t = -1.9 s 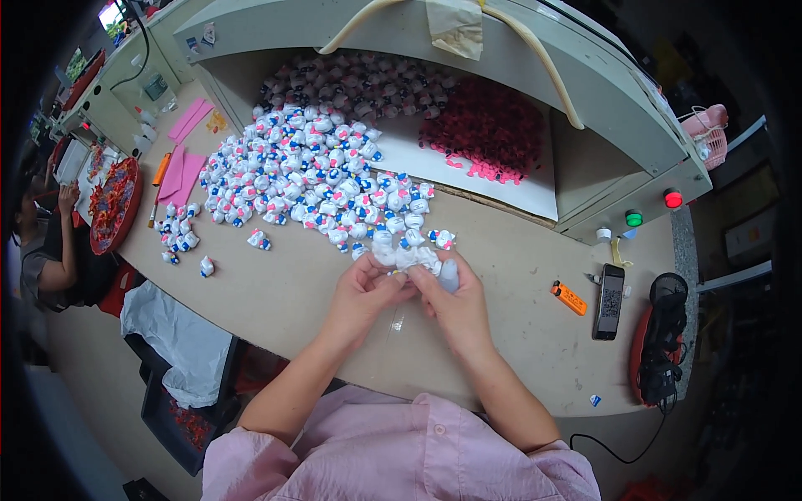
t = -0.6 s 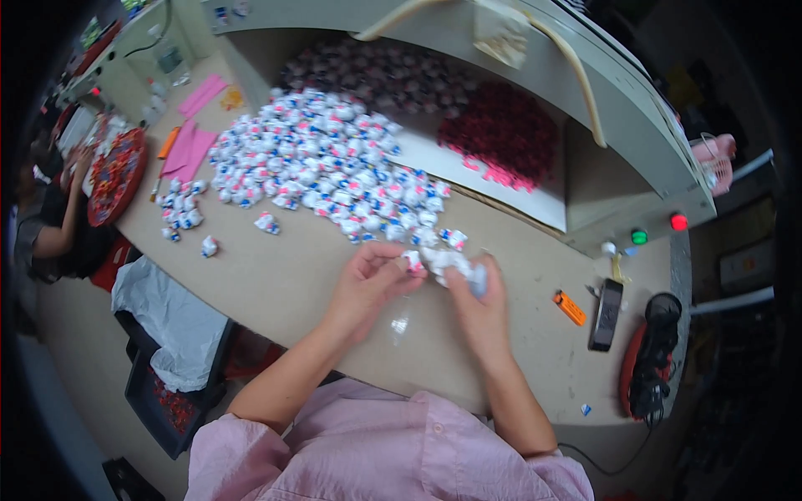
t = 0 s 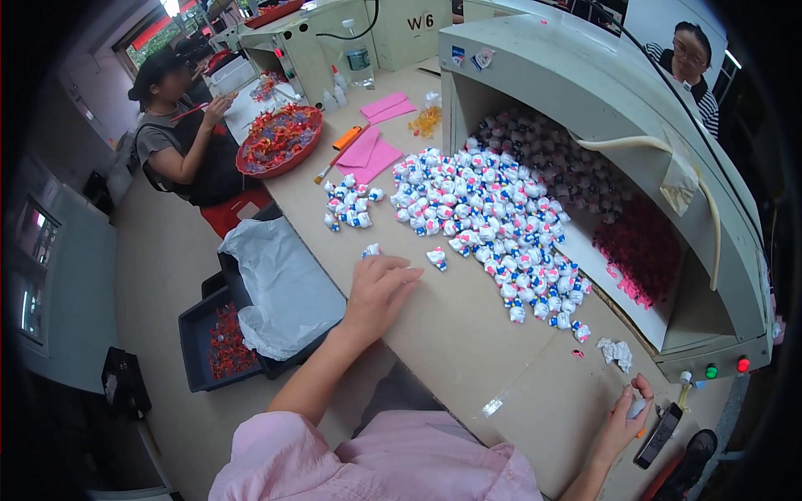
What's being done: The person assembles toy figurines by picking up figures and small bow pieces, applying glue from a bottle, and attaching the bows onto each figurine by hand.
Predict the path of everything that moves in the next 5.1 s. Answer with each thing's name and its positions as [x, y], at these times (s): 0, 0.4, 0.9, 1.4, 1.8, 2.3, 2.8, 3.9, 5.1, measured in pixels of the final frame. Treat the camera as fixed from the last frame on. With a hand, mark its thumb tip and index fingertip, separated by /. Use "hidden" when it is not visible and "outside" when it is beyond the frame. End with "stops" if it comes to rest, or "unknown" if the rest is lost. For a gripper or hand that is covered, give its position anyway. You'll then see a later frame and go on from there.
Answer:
translucent glue bottle: [635, 408] [616, 410] [618, 386] [612, 380] [597, 392] [594, 390] [590, 391] hidden [622, 355]
white cat figurine: [437, 258] [437, 258] [447, 273] [560, 351] stops
left hand: [414, 284]/[419, 270] [374, 224]/[381, 213] [459, 290]/[464, 265] [557, 367]/[567, 344] [554, 370]/[566, 339] [553, 371]/[564, 340] [554, 370]/[566, 341] stops
right hand: [631, 389]/[640, 379] [625, 391]/[622, 381] [602, 384]/[610, 375] [620, 380]/[616, 380] [580, 389]/[602, 385] [574, 387]/[599, 382] [570, 389]/[595, 382] unknown

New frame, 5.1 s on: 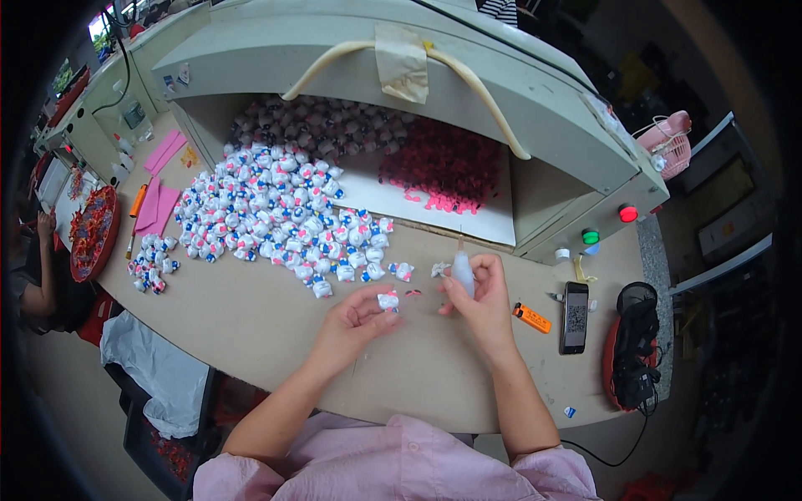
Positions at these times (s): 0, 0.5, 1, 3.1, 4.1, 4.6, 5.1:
translucent glue bottle: [462, 272] [438, 208] [435, 310] [431, 314] [431, 317] [434, 321] [428, 305]
white cat figurine: [388, 301] [378, 298] [389, 300] [398, 320] [397, 322] [401, 329] [187, 273]
small pink bow piece: hidden hidden [399, 310] [400, 328] [399, 329] [401, 337] hidden
left hand: [390, 316]/[391, 287] [382, 313]/[381, 287] [388, 316]/[387, 286] [389, 329]/[401, 306] [388, 331]/[401, 311] [388, 336]/[403, 316] [198, 290]/[187, 258]
right hand: [451, 277]/[462, 266] [433, 215]/[437, 201] [411, 309]/[409, 306] [404, 330]/[413, 292] [401, 332]/[415, 295] [404, 339]/[414, 296] [420, 303]/[419, 288]

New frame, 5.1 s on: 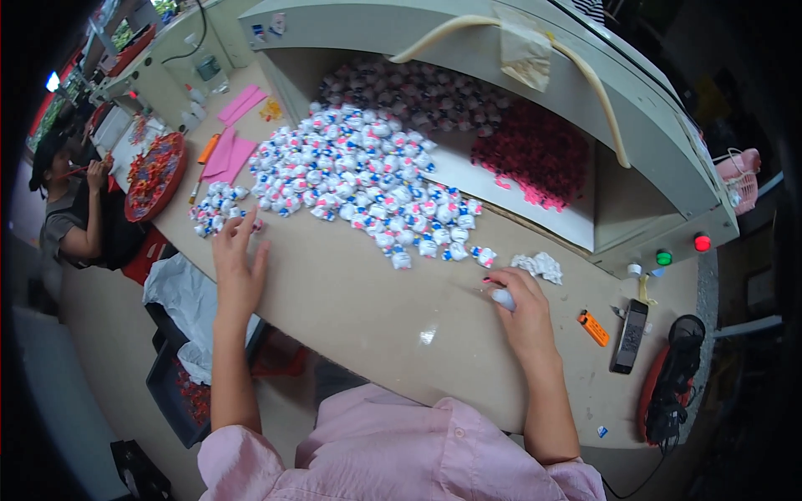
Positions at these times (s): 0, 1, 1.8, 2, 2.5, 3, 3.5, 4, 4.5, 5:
translucent glue bottle: [503, 298] [516, 285] [571, 347] [568, 412] [539, 363] [537, 329] [601, 319] [631, 299] [616, 314] [546, 220]
left hand: [263, 245]/[257, 211] [321, 162]/[290, 152] [404, 382]/[404, 372] [390, 367]/[397, 352] [297, 408]/[296, 404] [521, 178]/[524, 151] [544, 144]/[546, 124] [532, 148]/[532, 133] [531, 145]/[530, 126] [481, 150]/[487, 131]
right hand: [495, 295]/[498, 279] [496, 269]/[494, 259] [550, 342]/[550, 321] [545, 404]/[551, 386] [517, 359]/[518, 341] [515, 318]/[515, 311] [587, 295]/[587, 293] [621, 279]/[634, 280] [607, 290]/[617, 284] [533, 212]/[537, 199]

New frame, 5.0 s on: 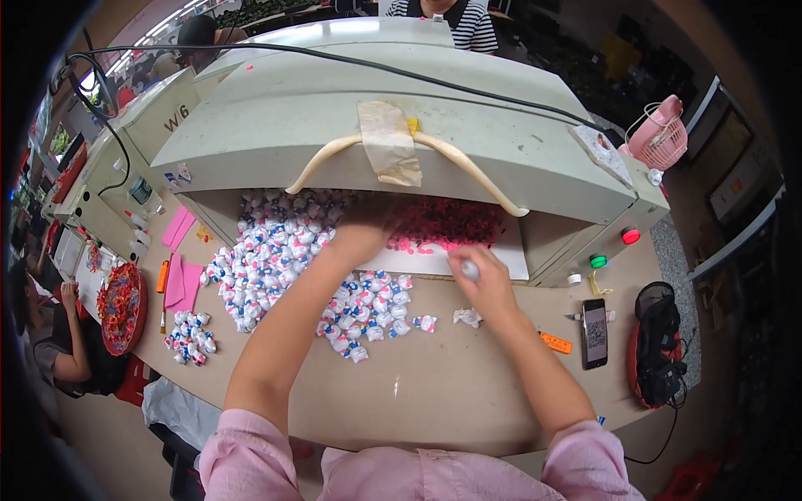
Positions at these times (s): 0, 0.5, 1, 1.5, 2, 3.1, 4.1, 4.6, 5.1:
translucent glue bottle: [470, 269] [468, 287] [467, 304] [474, 335] [467, 352] [462, 355] [466, 350] [472, 338] [430, 251]
left hand: [396, 221]/[397, 201] [378, 241]/[379, 236] [399, 288]/[410, 279] [411, 347]/[409, 319] [422, 350]/[416, 321] stops
right hand: [455, 267]/[456, 254] [418, 238]/[410, 218] [448, 306]/[451, 288] [475, 333]/[475, 326] [447, 361]/[466, 341] [442, 363]/[461, 344] [445, 357]/[464, 339] [455, 346]/[468, 333] [425, 255]/[432, 243]

